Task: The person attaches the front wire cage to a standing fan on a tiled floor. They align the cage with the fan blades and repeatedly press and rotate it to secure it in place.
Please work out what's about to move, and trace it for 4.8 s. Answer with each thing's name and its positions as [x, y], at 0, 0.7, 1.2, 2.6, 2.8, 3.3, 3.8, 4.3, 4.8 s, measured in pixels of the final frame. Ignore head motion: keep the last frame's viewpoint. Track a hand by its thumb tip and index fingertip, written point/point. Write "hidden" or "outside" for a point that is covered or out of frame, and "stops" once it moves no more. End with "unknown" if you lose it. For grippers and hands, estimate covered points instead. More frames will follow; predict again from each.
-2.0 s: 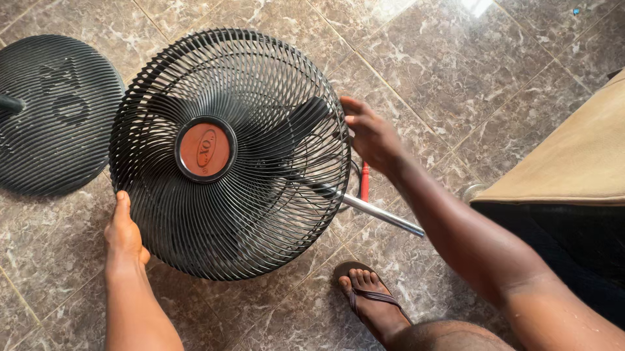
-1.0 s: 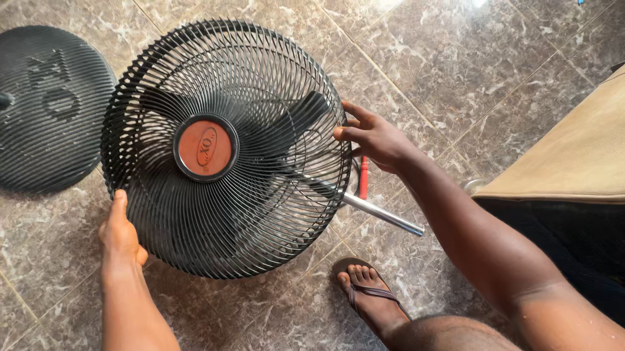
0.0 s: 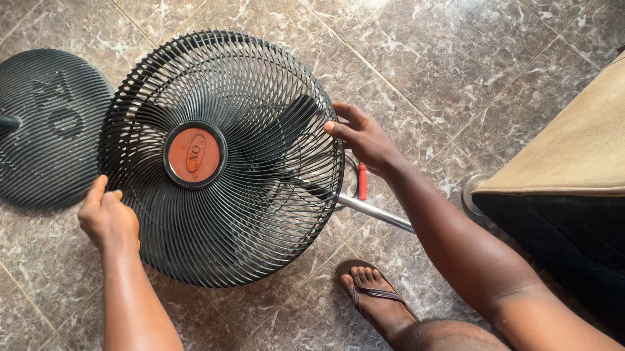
black caged fan head with metal pole: [221, 159] [226, 159] [227, 164] [229, 150] [224, 147] [226, 141] [228, 147] stops
left hand: [112, 190]/[107, 179] [136, 172]/[113, 178] [133, 173]/[115, 175] [138, 174]/[120, 186] [134, 175]/[120, 191] [150, 189]/[118, 196] [165, 175]/[137, 170] [164, 173]/[135, 166] [181, 171]/[141, 163]
right hand: [328, 126]/[335, 105] [336, 124]/[332, 115] [335, 120]/[329, 119] [340, 106]/[330, 111] [339, 129]/[334, 119] [347, 124]/[338, 115] [335, 133]/[330, 111] [336, 142]/[332, 123] [326, 144]/[346, 124]

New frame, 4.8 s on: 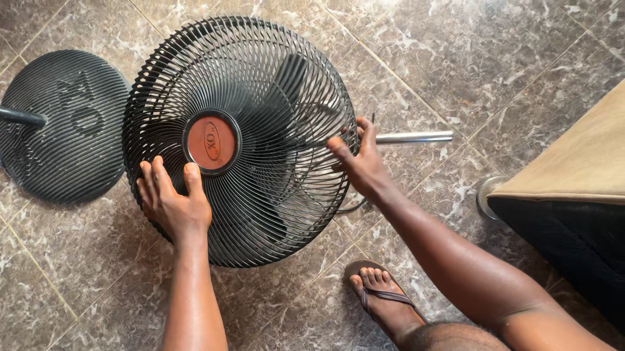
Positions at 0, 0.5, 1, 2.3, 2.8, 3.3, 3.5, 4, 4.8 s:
black caged fan head with metal pole: [238, 142] [241, 144] [265, 172] [305, 177] [318, 169] [308, 161] [303, 161] [298, 162] [276, 146]
left hand: [193, 164]/[156, 156] [142, 164]/[116, 170] [167, 234]/[179, 240] [165, 161]/[184, 165] [192, 117]/[200, 128] [173, 103]/[184, 119] [177, 110]/[188, 119] [181, 160]/[190, 157] [210, 213]/[206, 201]
right hand: [335, 141]/[357, 121] [338, 138]/[359, 119] [358, 104]/[358, 86] [314, 57]/[316, 45] [302, 31]/[304, 46] [305, 27]/[312, 41] [295, 31]/[303, 38] [262, 39]/[259, 43] [242, 38]/[241, 39]

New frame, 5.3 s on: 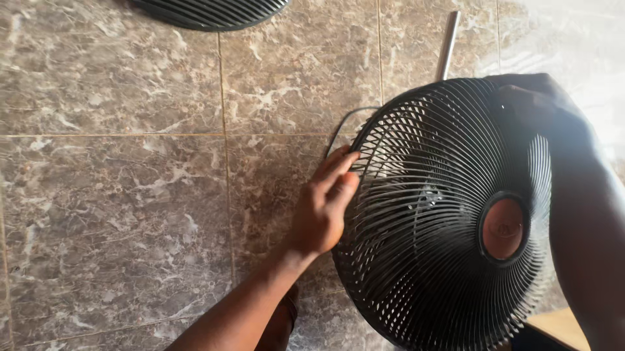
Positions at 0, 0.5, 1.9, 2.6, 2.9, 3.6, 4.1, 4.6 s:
black caged fan head with metal pole: [444, 216] [450, 228] [448, 220] [440, 225] [440, 228] [438, 232] [442, 229] [424, 215]
left hand: [352, 178]/[354, 152] [361, 195]/[375, 166] [377, 159]/[356, 127] [395, 140]/[359, 125] [421, 126]/[382, 129] [421, 119]/[388, 107] [436, 121]/[396, 102] [372, 106]/[333, 133]
right hand: [498, 121]/[490, 116] [490, 114]/[484, 111] [498, 117]/[496, 117] [503, 118]/[488, 121] [495, 113]/[482, 119] [490, 109]/[480, 122] [489, 112]/[474, 105] [480, 93]/[474, 109]

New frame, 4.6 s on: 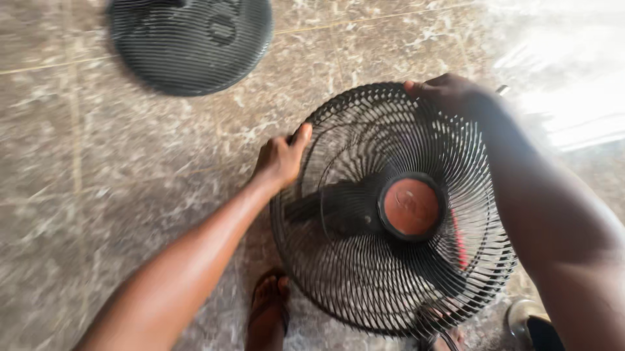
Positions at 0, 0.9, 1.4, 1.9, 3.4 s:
black caged fan head with metal pole: [394, 209] [357, 194] [368, 198] [362, 196] [348, 180]
left hand: [308, 128]/[295, 157] [248, 131]/[237, 155] [240, 148]/[238, 176] [229, 153]/[226, 181] [212, 171]/[210, 165]
right hand: [404, 86]/[419, 97] [417, 81]/[432, 115] [419, 85]/[434, 127] [412, 84]/[432, 125] [476, 155]/[451, 143]

